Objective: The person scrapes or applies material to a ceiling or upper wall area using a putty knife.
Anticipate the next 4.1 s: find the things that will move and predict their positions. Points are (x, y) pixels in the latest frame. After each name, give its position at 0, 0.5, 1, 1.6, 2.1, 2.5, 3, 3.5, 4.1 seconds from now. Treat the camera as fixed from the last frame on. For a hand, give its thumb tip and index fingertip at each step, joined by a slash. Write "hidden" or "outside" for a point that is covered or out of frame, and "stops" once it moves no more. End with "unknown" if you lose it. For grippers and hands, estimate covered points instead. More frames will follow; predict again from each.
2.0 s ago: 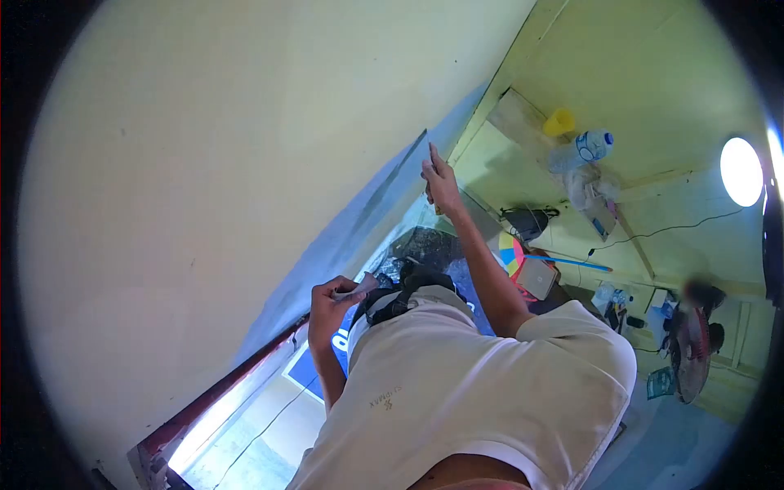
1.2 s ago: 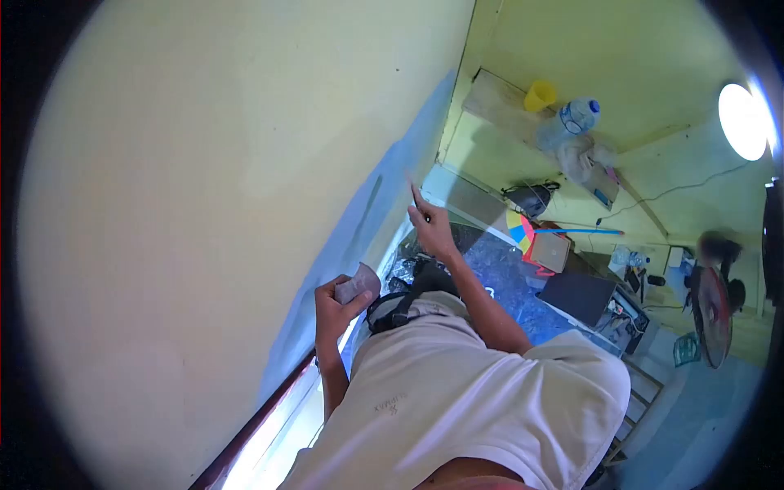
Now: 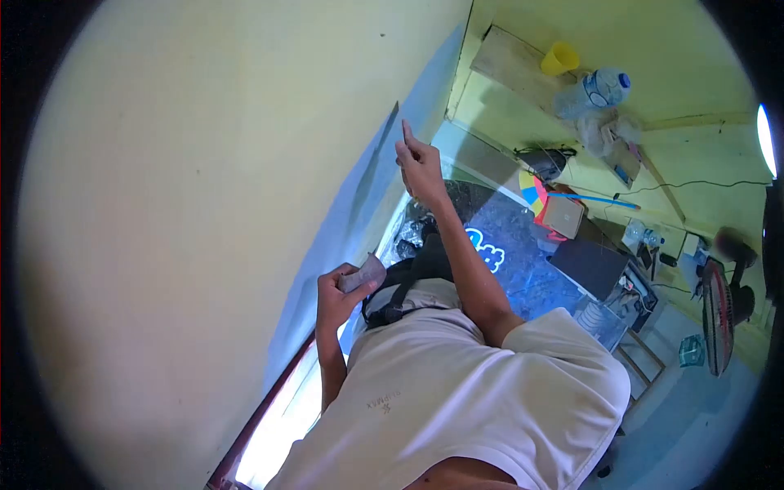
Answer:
putty knife with yellow handle: (408, 149) (405, 158) (403, 167) (398, 170) (403, 172) (398, 169) (407, 149) (405, 154) (398, 164)
folded gray sandpaper: (363, 274) (367, 283) (356, 301) (345, 314) (319, 320) (335, 317) (341, 314) stops
left hand: (374, 284)/(365, 279) (376, 292)/(366, 286) (365, 308)/(355, 302) (354, 318)/(348, 314) (326, 324)/(323, 323) (344, 322)/(337, 321) (350, 319)/(343, 317) stops
right hand: (399, 150)/(403, 129) (386, 162)/(398, 129) (385, 178)/(393, 140) (382, 181)/(386, 147) (385, 185)/(396, 149) (387, 183)/(396, 142) (390, 159)/(402, 126) (383, 167)/(395, 131) (381, 176)/(392, 136)

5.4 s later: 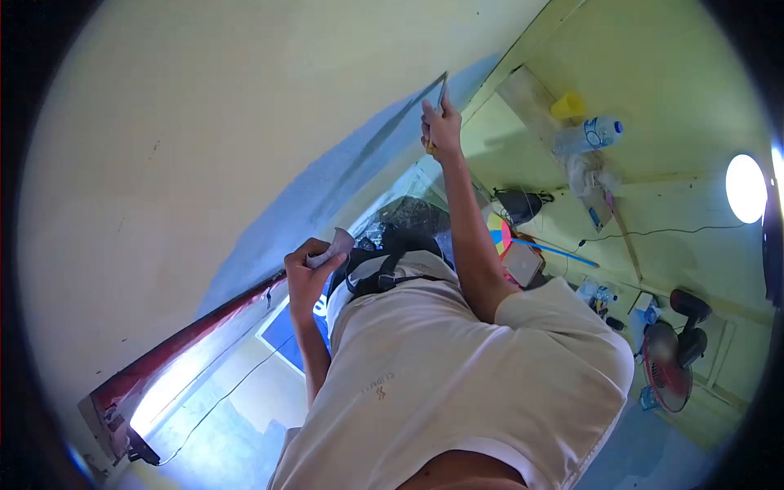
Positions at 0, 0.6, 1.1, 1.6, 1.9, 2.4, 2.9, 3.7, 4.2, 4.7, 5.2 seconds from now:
putty knife with yellow handle: (437, 108) (438, 112) (442, 111) (448, 111) (442, 118) (437, 125) (440, 121) (445, 114) (440, 119) stops
folded gray sandpaper: (333, 249) (341, 243) (348, 238) (350, 231) (351, 226) (353, 227) (351, 224) (353, 220) (356, 216) (359, 215) (342, 231)
left hand: (341, 257)/(333, 253) (348, 249)/(340, 246) (355, 247)/(348, 244) (358, 243)/(348, 240) (358, 236)/(350, 233) (358, 237)/(349, 233) (355, 234)/(347, 230) (358, 231)/(350, 225) (363, 225)/(355, 221) (366, 225)/(358, 220) (349, 240)/(340, 236)

